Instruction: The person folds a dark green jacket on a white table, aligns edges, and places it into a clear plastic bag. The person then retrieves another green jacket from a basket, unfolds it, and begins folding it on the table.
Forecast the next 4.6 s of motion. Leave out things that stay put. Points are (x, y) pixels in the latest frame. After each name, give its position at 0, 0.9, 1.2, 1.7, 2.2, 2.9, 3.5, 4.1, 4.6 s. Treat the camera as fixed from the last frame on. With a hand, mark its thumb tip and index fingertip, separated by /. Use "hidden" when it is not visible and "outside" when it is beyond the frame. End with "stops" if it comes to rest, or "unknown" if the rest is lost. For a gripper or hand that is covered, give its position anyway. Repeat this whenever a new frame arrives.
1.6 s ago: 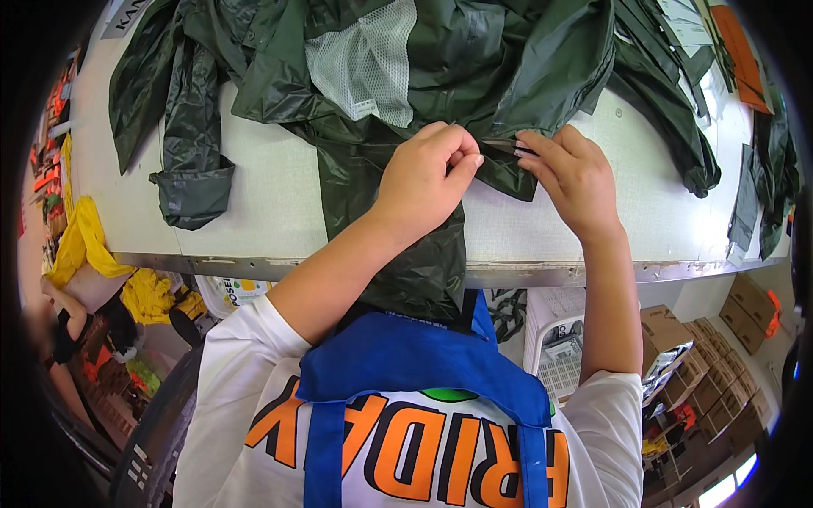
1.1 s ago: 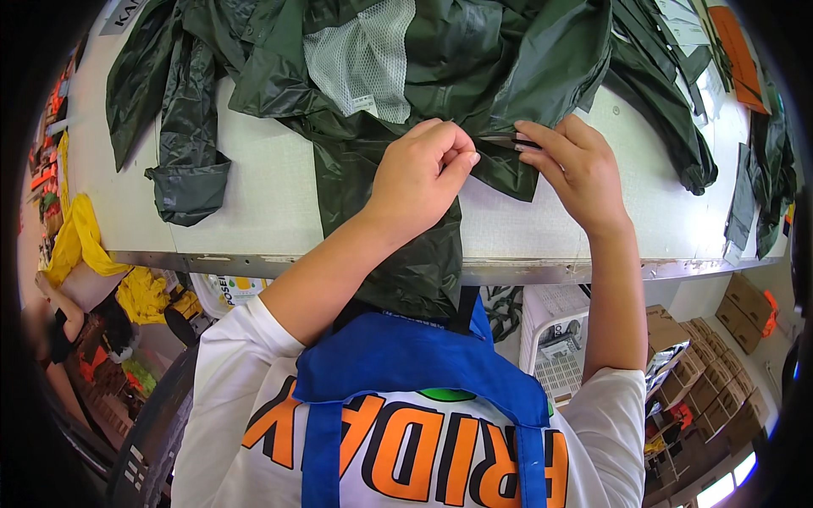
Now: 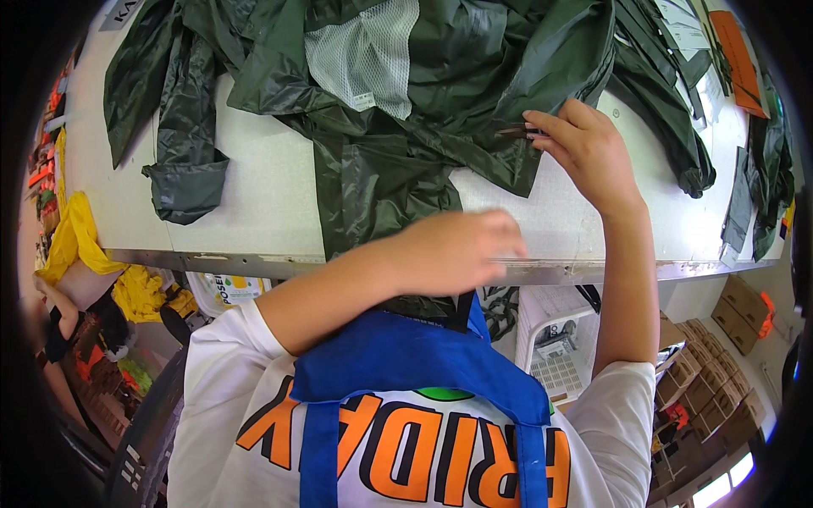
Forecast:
dark green rain jacket: (406, 79) (391, 86) (379, 95) (370, 90) (398, 84) (410, 80) (408, 75) (405, 65) (395, 52)
small thread snips: (517, 131) (439, 147) (350, 125) (419, 81) (628, 187) stops
left hand: (494, 269)/(515, 253) (329, 133)/(321, 118) (325, 128)/(325, 129) (292, 174)/(292, 173) (391, 251)/(402, 207) (381, 256)/(398, 217) (410, 230)/(420, 184) (405, 216)/(425, 185) (394, 236)/(400, 218)
right hand: (540, 146)/(537, 122) (457, 162)/(452, 127) (373, 139)/(368, 110) (437, 104)/(442, 78) (518, 192)/(527, 160) (525, 128)/(526, 118) (430, 144)/(426, 116) (442, 270)/(417, 248) (435, 221)/(446, 191)

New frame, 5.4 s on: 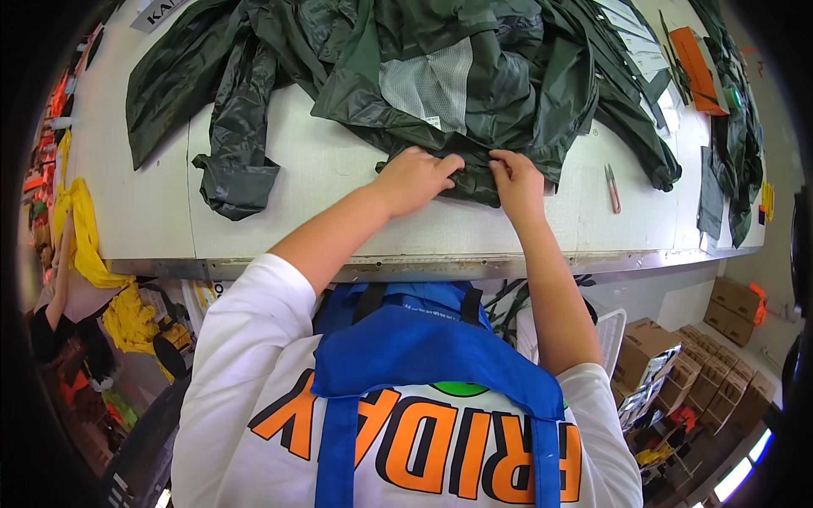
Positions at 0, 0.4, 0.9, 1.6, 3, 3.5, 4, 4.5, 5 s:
dark green rain jacket: (432, 79) (429, 75) (432, 70) (424, 69) (418, 75) (416, 72) (423, 71) stops
left hand: (446, 187)/(454, 174) (444, 191)/(452, 172) (452, 136)/(448, 123) (420, 158)/(417, 141) (494, 200)/(483, 196) (487, 195)/(478, 195) (467, 168)/(456, 163) (496, 199)/(487, 189) (482, 182)/(474, 179)
right hand: (490, 164)/(493, 155) (505, 144)/(509, 140) (490, 154)/(496, 147) (490, 173)/(495, 159) (508, 197)/(505, 178) (497, 201)/(500, 189) (519, 199)/(530, 194) (513, 203)/(523, 196) (513, 199)/(520, 200)

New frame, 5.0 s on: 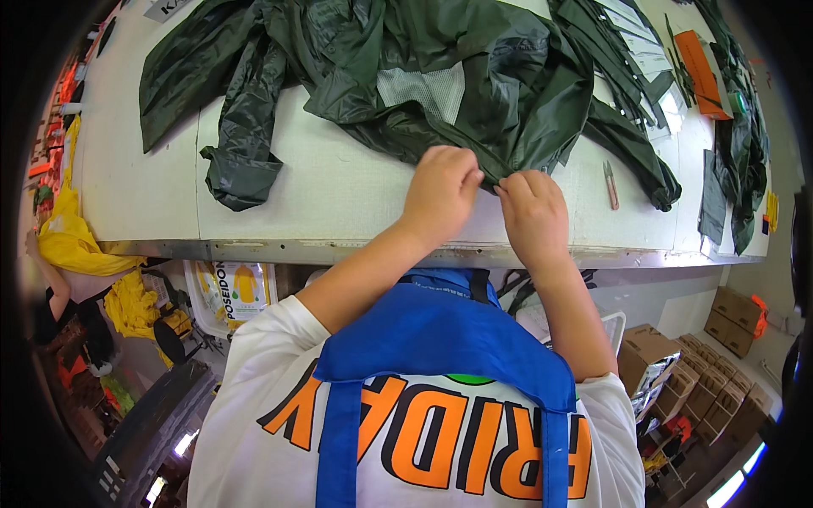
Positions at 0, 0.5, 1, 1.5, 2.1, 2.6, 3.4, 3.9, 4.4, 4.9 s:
dark green rain jacket: (426, 66) (421, 64) (430, 70) (436, 68) (446, 124) (448, 125) (508, 102) (459, 95) (494, 98) (501, 101)
small thread snips: (611, 185) (611, 185) (611, 185) (611, 185) (611, 185) (644, 245) (710, 189) (659, 223) (701, 232) (680, 238)
left hand: (474, 174)/(466, 171) (457, 159)/(452, 156) (386, 89)/(377, 59) (395, 61)/(385, 64) (322, 219)/(327, 211) (500, 257)/(520, 236) (616, 174)/(613, 115) (568, 151)/(580, 148) (588, 173)/(596, 181) (602, 197)/(603, 200)
right hand: (504, 191)/(510, 192) (491, 187)/(499, 184) (542, 174)/(550, 168) (606, 142)/(607, 140) (635, 210)/(638, 205) (632, 236)/(631, 240) (656, 187)/(676, 157) (611, 222)/(628, 211) (650, 228)/(666, 215) (619, 211)/(628, 204)

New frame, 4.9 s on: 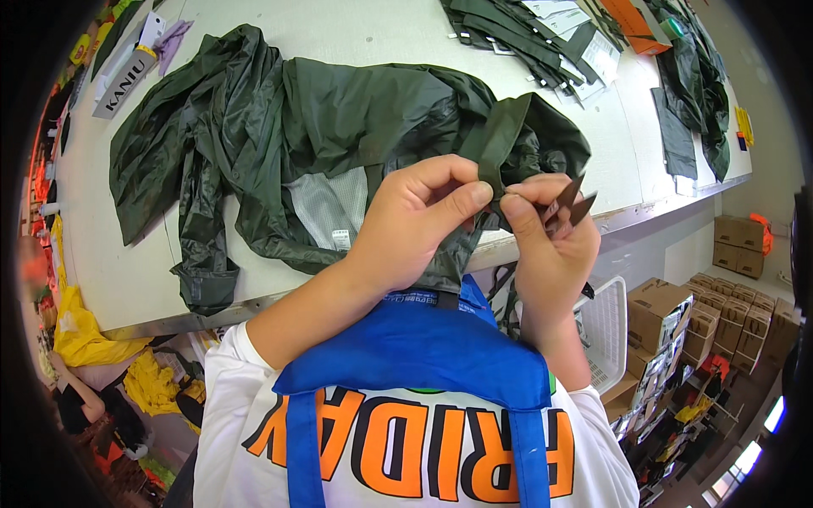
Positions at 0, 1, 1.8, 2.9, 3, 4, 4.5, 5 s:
dark green rain jacket: (343, 142) (346, 139) (339, 141) (212, 206) (209, 208) (233, 211) (207, 226) (204, 235)
small thread snips: (565, 210) (519, 204) (532, 192) (237, 252) (240, 260) (257, 244) (245, 330) (208, 339)
left hand: (480, 192)/(486, 193) (470, 179)/(483, 180) (450, 218)/(430, 206) (200, 290)/(198, 248) (194, 290)/(189, 247) (243, 291)/(231, 284) (244, 299)/(238, 296) (236, 305)/(232, 301)
right hand: (505, 198)/(516, 187) (501, 217)/(522, 209) (524, 219)/(516, 177) (268, 280)/(262, 247) (273, 281)/(268, 249) (301, 213)/(300, 209) (268, 317)/(245, 295) (269, 296)/(268, 269)

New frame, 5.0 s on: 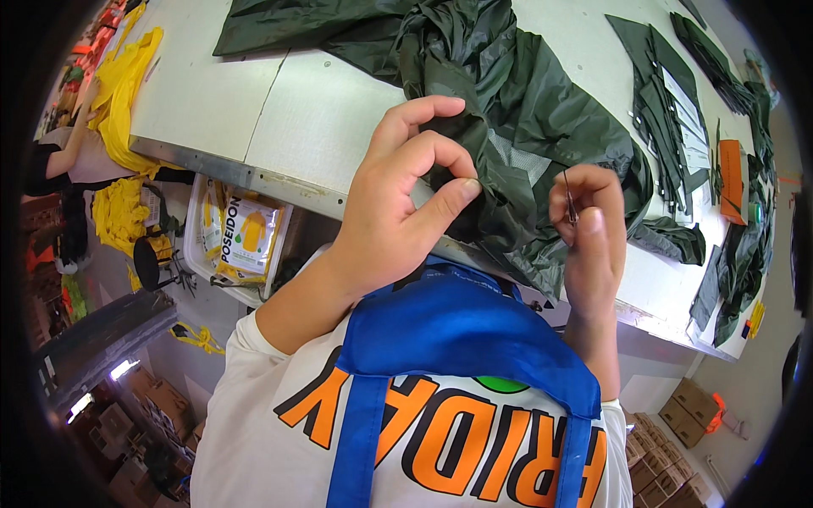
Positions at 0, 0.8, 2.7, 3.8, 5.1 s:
dark green rain jacket: (508, 102) (514, 99) (485, 49) (443, 117) (385, 109)
small thread snips: (570, 208) (517, 208) hidden hidden (350, 236)
left hand: (465, 187)/(460, 180) (469, 187)/(464, 180) (434, 126)/(426, 91) (386, 250)/(407, 235) (296, 141)/(280, 109)
right hand: (557, 210)/(557, 186) (518, 223)/(539, 194) (575, 149)/(595, 129) (685, 245)/(682, 240) (367, 238)/(336, 205)

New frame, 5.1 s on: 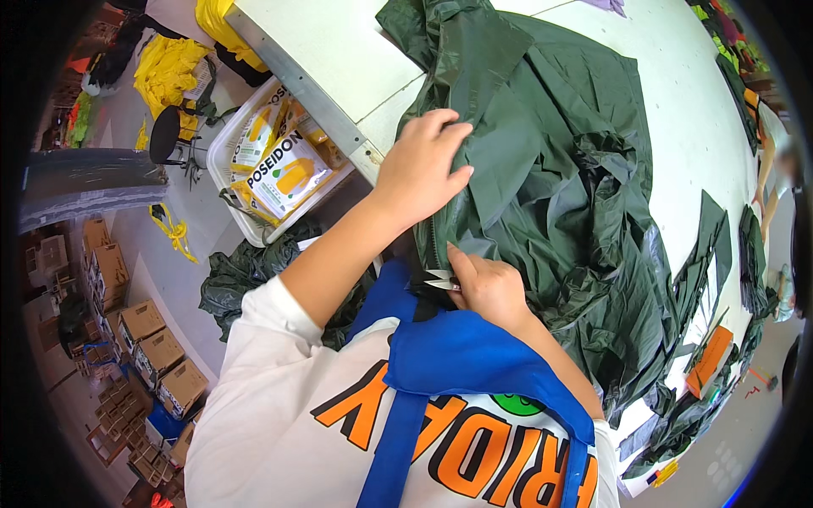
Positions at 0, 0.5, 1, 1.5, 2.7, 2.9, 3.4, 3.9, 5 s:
dark green rain jacket: (553, 203) (549, 204) (556, 192) (562, 183) (555, 189) (551, 184) (568, 195) (543, 213) (582, 209)
small thread snips: (445, 279) (506, 271) (527, 204) (517, 220) hidden hidden hidden hidden (644, 278)
left hand: (451, 161)/(461, 122) (406, 132)/(405, 117) (451, 176)/(452, 129) (488, 207)/(478, 193) (464, 147)/(465, 143) (462, 132)/(462, 128) (490, 167)/(492, 162) (505, 223)/(511, 210) (626, 287)/(642, 267)
right hand: (455, 288)/(451, 246) (497, 276)/(493, 249) (497, 209)/(491, 207) (487, 219)/(491, 220) (628, 196)/(634, 187) (655, 224)/(661, 219) (621, 294)/(623, 266) (593, 233)/(597, 223) (637, 291)/(660, 276)

